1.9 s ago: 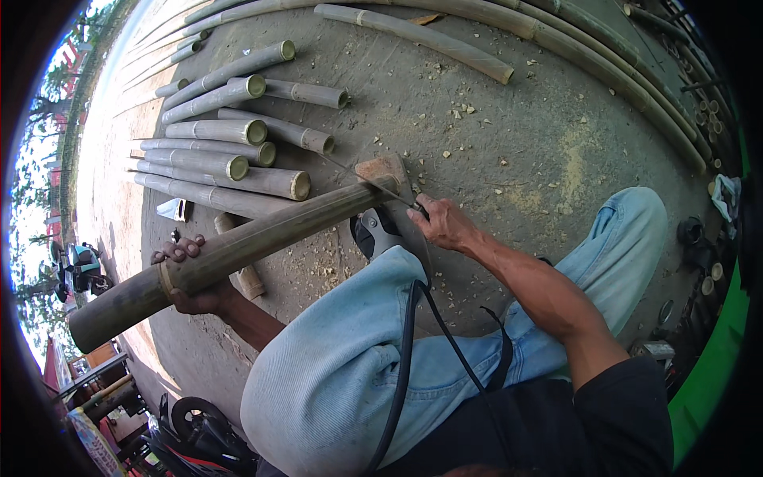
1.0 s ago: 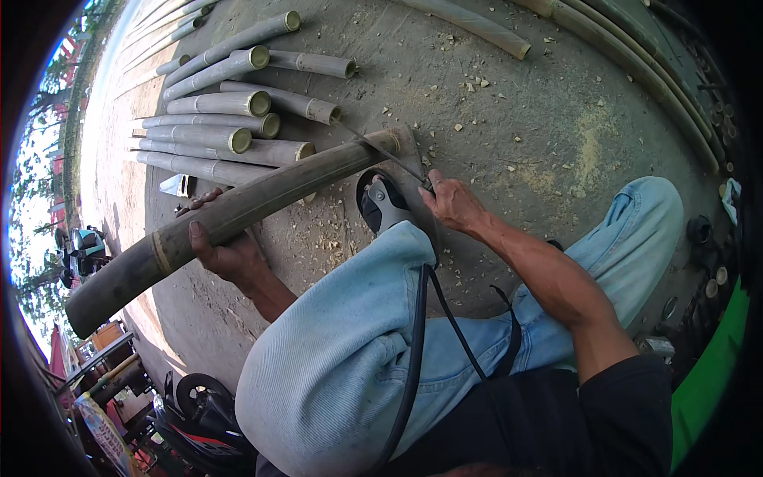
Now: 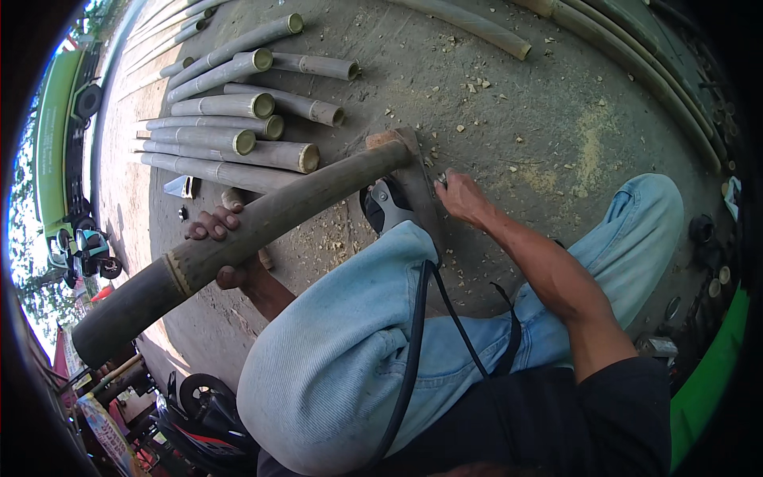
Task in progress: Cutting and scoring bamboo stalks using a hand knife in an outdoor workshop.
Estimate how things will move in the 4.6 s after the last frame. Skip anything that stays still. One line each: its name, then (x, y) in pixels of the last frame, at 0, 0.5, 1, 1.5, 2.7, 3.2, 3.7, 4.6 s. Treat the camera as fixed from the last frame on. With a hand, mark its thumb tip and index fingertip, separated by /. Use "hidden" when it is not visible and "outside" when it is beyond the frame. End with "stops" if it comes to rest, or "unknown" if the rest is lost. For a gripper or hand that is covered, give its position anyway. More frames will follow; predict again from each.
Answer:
long knife with black handle: (420, 160) (390, 156) (421, 155) (389, 155) (425, 158) (395, 155) (387, 162) (428, 162)
bamboo tube with pale node ring: (256, 224) (262, 236) (252, 201) (254, 223) (255, 220) (254, 219) (238, 226) (225, 239)
left hand: (227, 273)/(196, 233) (242, 310)/(209, 260) (205, 214)/(210, 195) (250, 244)/(229, 210) (236, 227)/(228, 205) (228, 222)/(231, 199) (204, 225)/(208, 217) (243, 235)/(220, 213)

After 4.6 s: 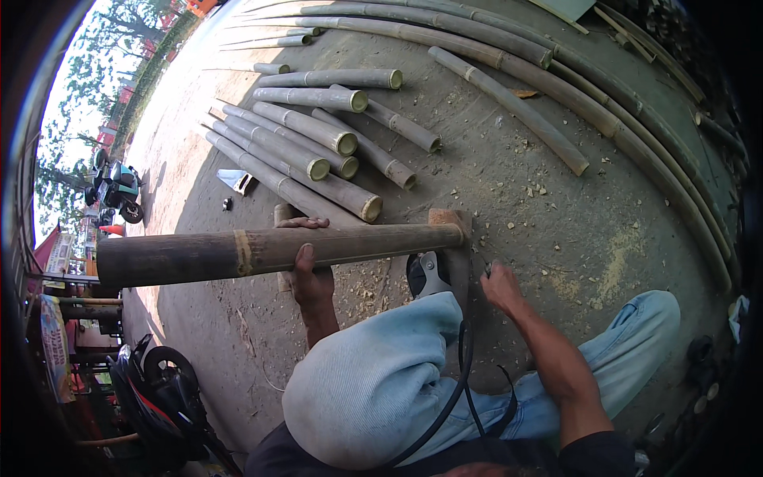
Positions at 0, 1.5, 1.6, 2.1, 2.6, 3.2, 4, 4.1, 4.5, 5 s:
long knife with black handle: (475, 248) (470, 255) (466, 252) (472, 254) (461, 241) (460, 238) (482, 195) (480, 197) (469, 217) (447, 183)
bamboo tube with pale node ring: (292, 249) (322, 286) (326, 284) (328, 275) (364, 270) (371, 273) (267, 178) (263, 178) (268, 192) (316, 204)
left hand: (311, 253)/(294, 225) (305, 327)/(294, 283) (305, 329)/(295, 285) (294, 315)/(285, 274) (309, 275)/(316, 280) (368, 285)/(347, 270) (312, 185)/(274, 177) (304, 177)/(266, 172) (228, 155)/(220, 164) (282, 171)/(278, 180)
right hand: (478, 276)/(486, 273) (481, 276)/(490, 271) (476, 275)/(484, 269) (482, 276)/(491, 273) (481, 277)/(486, 279) (479, 276)/(488, 274) (489, 245)/(498, 246) (490, 246)/(499, 247) (480, 260)/(491, 260) (469, 246)/(480, 241)

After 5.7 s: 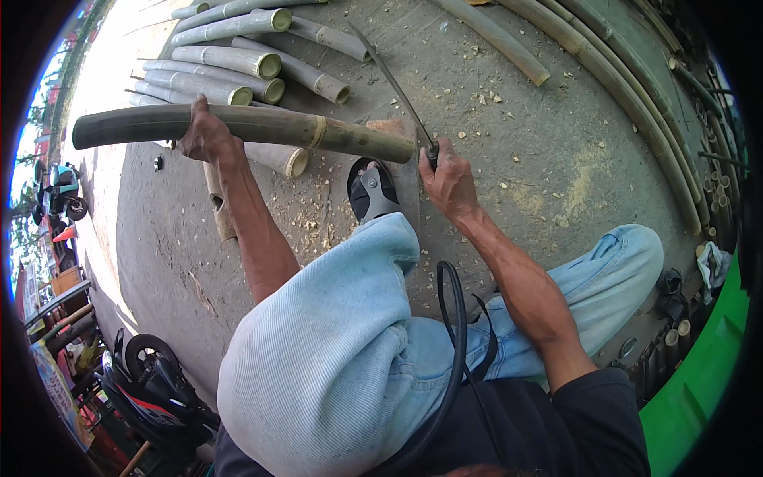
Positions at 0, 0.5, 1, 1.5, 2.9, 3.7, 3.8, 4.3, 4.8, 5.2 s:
long knife with black handle: (398, 92) (395, 87) (412, 107) (401, 88) (400, 93) (413, 139) (397, 105) (396, 91) (398, 84) (401, 92)
bamboo tube with pale node ring: (244, 124) (244, 123) (256, 113) (255, 125) (248, 128) (255, 132) (252, 136) (251, 140) (252, 139) (255, 145)
left hand: (201, 92)/(199, 108) (204, 90)/(204, 98) (210, 83)/(211, 90) (206, 95)/(204, 108) (202, 101)/(205, 102) (206, 97)/(205, 106) (205, 100)/(203, 113) (205, 108)/(205, 118) (199, 116)/(205, 113) (203, 122)/(209, 120)
right hand: (422, 150)/(436, 149) (426, 158)/(436, 155) (434, 164)/(444, 161) (431, 160)/(441, 155) (429, 161)/(439, 154) (437, 180)/(446, 175) (430, 169)/(441, 163) (428, 163)/(440, 157) (427, 160)/(438, 153) (429, 168)/(440, 159)

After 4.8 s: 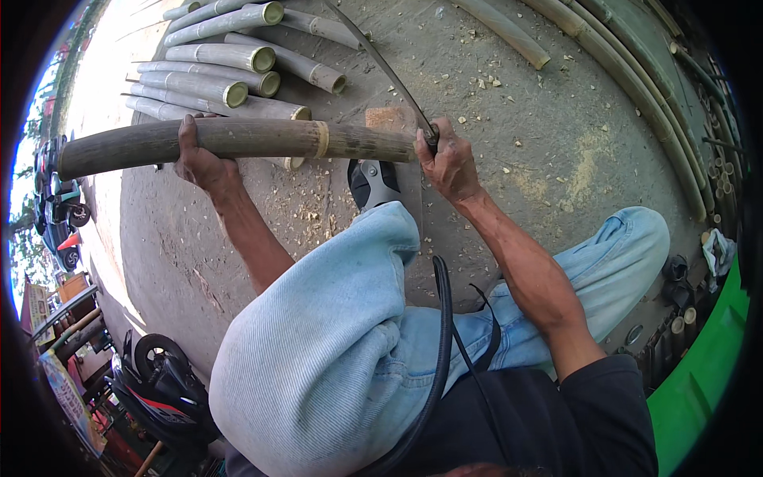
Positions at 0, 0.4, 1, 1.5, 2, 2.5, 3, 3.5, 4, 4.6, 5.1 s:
long knife with black handle: (389, 73) (392, 80) (411, 132) (397, 117) (417, 123) (424, 140) (378, 81) (380, 72) (400, 96) (415, 128) (416, 129)
bamboo tube with pale node ring: (244, 137) (247, 143) (249, 137) (245, 133) (229, 115) (233, 129) (236, 125) (239, 116) (249, 108) (242, 124) (248, 132)
left hand: (190, 118)/(196, 115) (194, 124)/(200, 122) (179, 124)/(188, 120) (190, 115)/(191, 115) (200, 89)/(194, 97) (202, 97)/(186, 112) (199, 95)/(196, 113) (202, 85)/(195, 110) (205, 82)/(204, 84) (196, 101)/(194, 109) (201, 104)/(193, 116)
right hand: (423, 148)/(434, 140) (425, 155)/(436, 146) (422, 161)/(432, 156) (415, 157)/(423, 154) (422, 150)/(429, 148) (440, 169)/(450, 170) (417, 142)/(429, 137) (416, 139)/(429, 138) (424, 148)/(435, 146) (435, 168)/(448, 169) (434, 167)/(446, 167)

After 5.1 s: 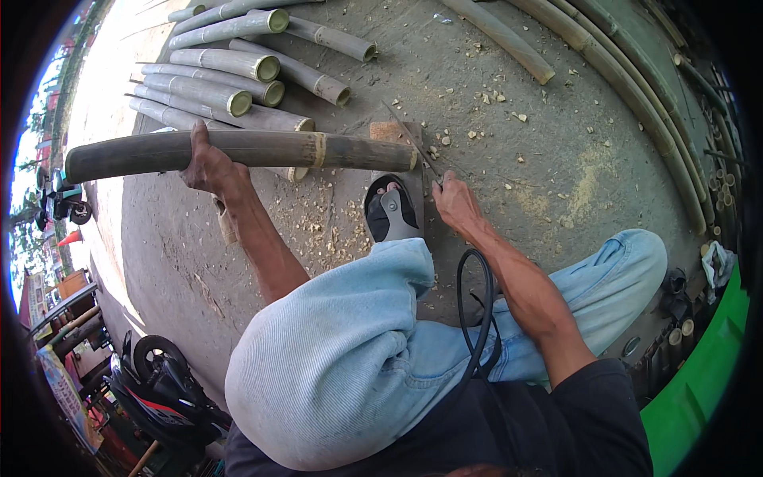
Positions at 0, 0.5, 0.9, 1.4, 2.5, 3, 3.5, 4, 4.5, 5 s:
long knife with black handle: (414, 143) (398, 136) (418, 142) (396, 124) (407, 148) (412, 152) (411, 146) (407, 143) (421, 156) (419, 147)
bamboo tube with pale node ring: (244, 148) (241, 149) (242, 147) (244, 152) (256, 154) (258, 156) (260, 159) (257, 159) stops
left hand: (196, 120)/(190, 131) (195, 130)/(195, 132) (195, 124)/(195, 127) (195, 129)/(196, 137) (199, 134)/(202, 138) (196, 143)/(202, 141) (197, 144)/(202, 148) (192, 148)/(199, 146) (193, 147)/(194, 158) (183, 160)/(191, 157)

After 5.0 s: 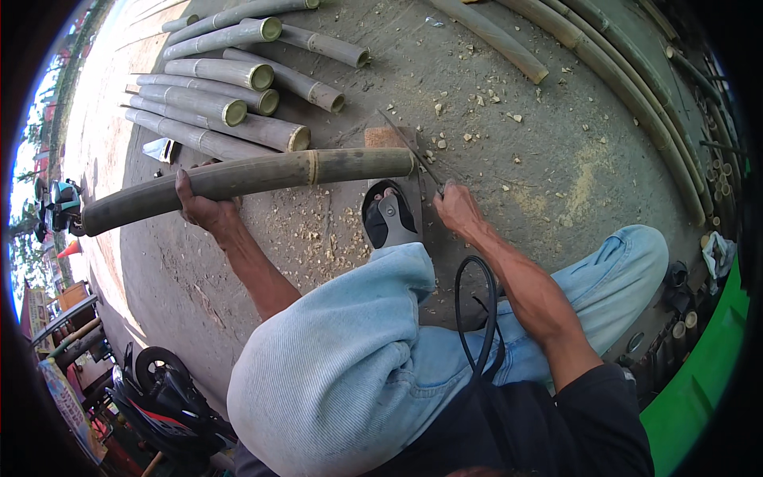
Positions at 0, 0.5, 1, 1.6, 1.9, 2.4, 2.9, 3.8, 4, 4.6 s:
long knife with black handle: (414, 153) (394, 139) (401, 138) (407, 134) (424, 148) (584, 76) (597, 102) (577, 105) (570, 101) (561, 106)
bamboo tube with pale node ring: (250, 174) (244, 178) (244, 186) (230, 186) (225, 130) (348, 85) (421, 41) stops
grey bamboo tube: (288, 78) (288, 78) (288, 78) (288, 78) (288, 78) (288, 78) (274, 77) (317, 71) (317, 75) (261, 67)
left hand: (180, 175)/(187, 172) (177, 179)/(183, 177) (177, 191)/(183, 183) (175, 194)/(182, 173) (306, 123)/(289, 123) (394, 94)/(373, 100) (363, 75)/(340, 77) (346, 87)/(367, 84) (353, 77)/(360, 87) (366, 124)/(336, 113)
right hand: (435, 189)/(445, 187) (423, 188)/(435, 186) (428, 180)/(439, 181) (429, 188)/(441, 190) (443, 180)/(457, 182) (590, 123)/(596, 140) (594, 139)/(599, 155) (580, 145)/(588, 161) (575, 144)/(584, 161) (566, 140)/(575, 151)

